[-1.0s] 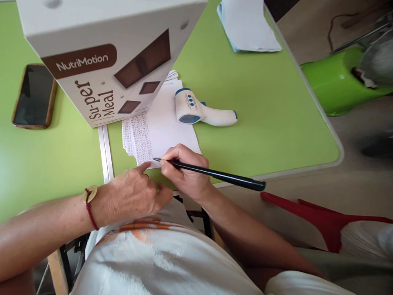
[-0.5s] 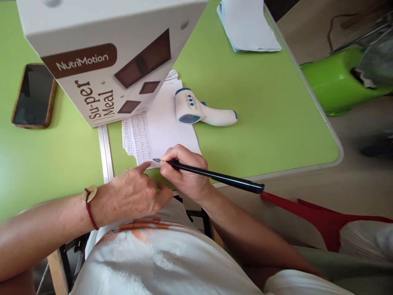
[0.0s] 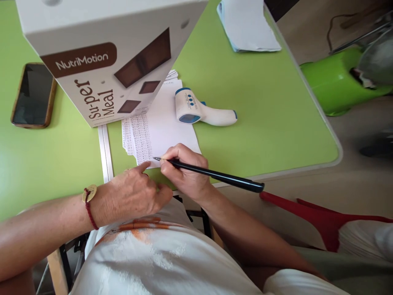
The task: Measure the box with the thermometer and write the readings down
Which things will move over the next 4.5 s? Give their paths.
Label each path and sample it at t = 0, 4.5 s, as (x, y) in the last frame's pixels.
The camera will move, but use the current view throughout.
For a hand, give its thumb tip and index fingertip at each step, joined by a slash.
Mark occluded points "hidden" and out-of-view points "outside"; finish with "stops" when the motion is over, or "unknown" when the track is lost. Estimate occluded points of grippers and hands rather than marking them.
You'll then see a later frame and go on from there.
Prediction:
white NutriMotion Super Meal box: (111, 57) (132, 56)
white and blue infrared thermometer: (203, 111) (174, 141)
left hand: (150, 186)/(152, 196) (118, 114)/(93, 79)
right hand: (163, 159)/(167, 167) (161, 167)/(156, 160)

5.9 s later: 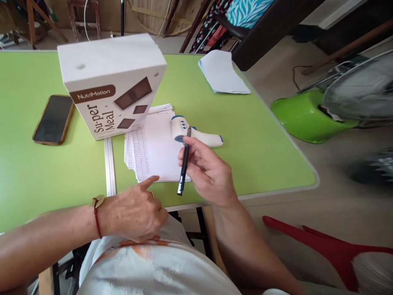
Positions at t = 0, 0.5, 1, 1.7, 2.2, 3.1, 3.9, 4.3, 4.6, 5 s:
black pen: (184, 162) (200, 186) (199, 193) (197, 194) (198, 194) (200, 192) (201, 193) (203, 193) (202, 194) (203, 198)
left hand: (163, 225)/(149, 222) (163, 228)/(146, 220) (152, 211)/(145, 218) (158, 218)/(147, 216) (153, 210)/(147, 215) (151, 207)/(145, 216) (151, 208)/(145, 216) stops
right hand: (182, 161)/(179, 141) (172, 171)/(162, 167) (159, 179)/(161, 184) (158, 178)/(161, 185) (160, 178)/(162, 185) (161, 178)/(163, 183) (162, 177)/(163, 184) (163, 178)/(165, 184) (162, 178)/(164, 184) (170, 174)/(168, 174)

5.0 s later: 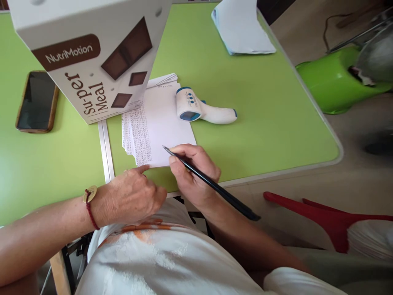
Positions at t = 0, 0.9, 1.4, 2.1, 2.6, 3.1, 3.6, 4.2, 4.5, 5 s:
white NutriMotion Super Meal box: (97, 53) (97, 53) (93, 53) (130, 82) (133, 83) (134, 84) (135, 84) (95, 43) (82, 43) (80, 55)
white and blue infrared thermometer: (203, 110) (194, 107) (204, 100) (155, 151) (156, 153) (156, 154) (156, 154) (200, 110) (191, 106) (197, 107)
black pen: (209, 182) (175, 146) stops
left hand: (154, 197)/(147, 203) (88, 89)/outside (103, 107)/(33, 51) (118, 114)/(74, 73) (119, 116)/(75, 73) (119, 116)/(78, 73) (118, 113)/(75, 69) (99, 102)/(23, 32) (88, 102)/(6, 29) (77, 98)/outside
right hand: (173, 158)/(170, 158) (200, 116)/(198, 95) (198, 116)/(211, 89) (144, 167)/(141, 158) unknown

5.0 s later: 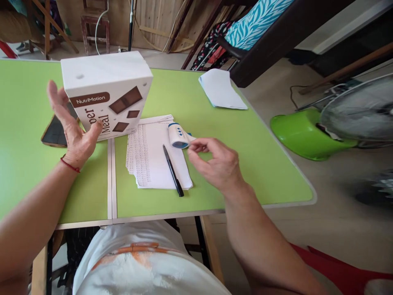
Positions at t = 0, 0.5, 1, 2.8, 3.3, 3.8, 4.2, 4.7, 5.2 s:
black pen: (173, 170) (181, 170) (213, 181) (211, 198) (207, 197) (204, 198) (205, 200) (201, 202) (199, 203)
left hand: (105, 126)/(58, 79) (158, 218)/(144, 216) (160, 225)/(144, 228) unknown
right hand: (189, 150)/(187, 147) (179, 160)/(171, 152) (191, 175)/(174, 170) (166, 189)/(169, 190) (168, 186)/(169, 187) (164, 186)/(169, 189) (164, 186)/(169, 192) (160, 186)/(166, 192) (160, 186)/(165, 193)

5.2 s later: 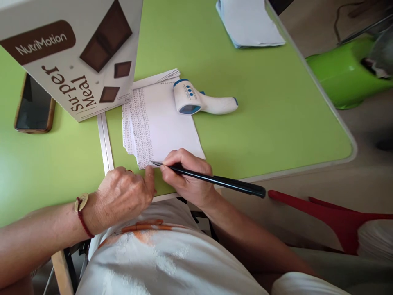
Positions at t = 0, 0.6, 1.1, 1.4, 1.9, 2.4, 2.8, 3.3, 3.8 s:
white NutriMotion Super Meal box: (81, 50) (81, 50) (81, 50) (81, 50) (81, 50) (81, 50) (81, 50) (81, 50) (70, 52)
black pen: (209, 178) (210, 177) (210, 177) (210, 177) (213, 176) (214, 176) (213, 177) (185, 156) (172, 145)
left hand: (149, 182)/(149, 170) (149, 184)/(149, 169) (150, 184)/(148, 170) (148, 183)/(147, 170) (150, 184)/(149, 169) (149, 183)/(149, 168) (150, 184)/(148, 170) (159, 180)/(145, 180) (91, 91)/(65, 65)
right hand: (162, 166)/(168, 174) (162, 165)/(169, 172) (162, 166)/(170, 173) (164, 165)/(171, 172) (166, 164)/(173, 171) (166, 163)/(173, 171) (166, 165)/(174, 172) (180, 139)/(162, 135) (200, 115)/(188, 99)

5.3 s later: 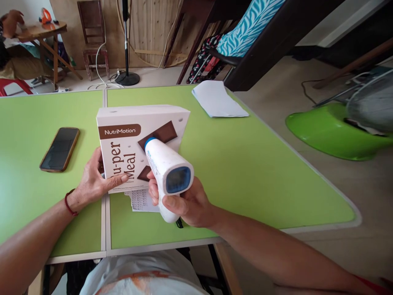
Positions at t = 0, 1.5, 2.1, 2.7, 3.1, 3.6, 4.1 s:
white NutriMotion Super Meal box: (140, 147) (107, 118) (111, 120) (130, 130) stops
white and blue infrared thermometer: (168, 175) (179, 150) (168, 150) stops
black pen: (179, 221) (179, 221) (179, 221) (165, 187) (172, 210) (184, 211) (184, 215)
left hand: (128, 176)/(117, 153) (108, 154)/(97, 136) (110, 155)/(95, 133) (126, 183)/(116, 173) (133, 222)/(139, 225) stops
right hand: (159, 201)/(157, 192) (188, 155)/(179, 142) (157, 190)/(155, 166) (175, 186)/(163, 173) (162, 198)/(152, 190) (152, 204)/(153, 206) (151, 204)/(154, 211)

